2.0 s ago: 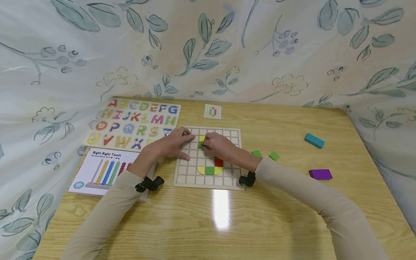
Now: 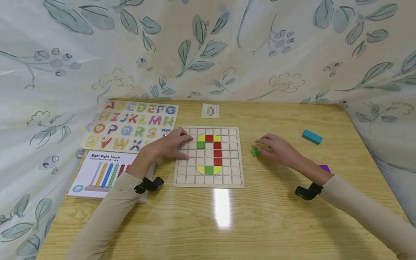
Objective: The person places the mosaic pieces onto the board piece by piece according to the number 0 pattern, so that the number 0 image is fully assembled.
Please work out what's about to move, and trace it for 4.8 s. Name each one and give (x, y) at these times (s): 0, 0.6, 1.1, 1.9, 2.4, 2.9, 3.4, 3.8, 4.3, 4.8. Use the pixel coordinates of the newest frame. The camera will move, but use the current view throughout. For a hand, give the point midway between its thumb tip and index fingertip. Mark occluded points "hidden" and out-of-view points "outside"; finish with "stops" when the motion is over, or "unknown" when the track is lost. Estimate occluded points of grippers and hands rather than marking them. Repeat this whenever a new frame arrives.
green square mosaic tile: hidden (273, 153) (273, 153) (273, 153) (273, 154) (272, 155) (270, 154) (262, 150) (232, 154) (201, 154)
right hand: (258, 147) (274, 157) (274, 157) (274, 157) (274, 157) (275, 157) (273, 155) (265, 153) (233, 156) (201, 156)

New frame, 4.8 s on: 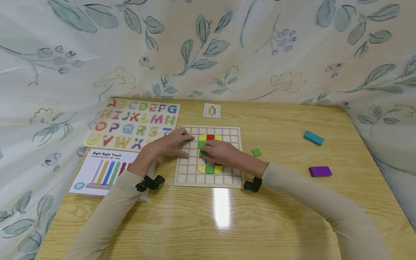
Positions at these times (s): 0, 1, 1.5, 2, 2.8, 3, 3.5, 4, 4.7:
right hand: (203, 156) (203, 155) (203, 155) (203, 155) (203, 156) (202, 157) (203, 155) (249, 150) (257, 149)

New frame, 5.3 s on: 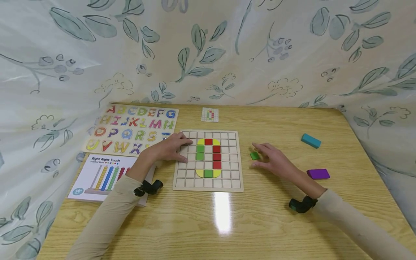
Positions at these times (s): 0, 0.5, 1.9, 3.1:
green square mosaic tile: (255, 156) (255, 157) (206, 164) (198, 166)
right hand: (254, 155) (254, 156) (208, 168) (199, 169)

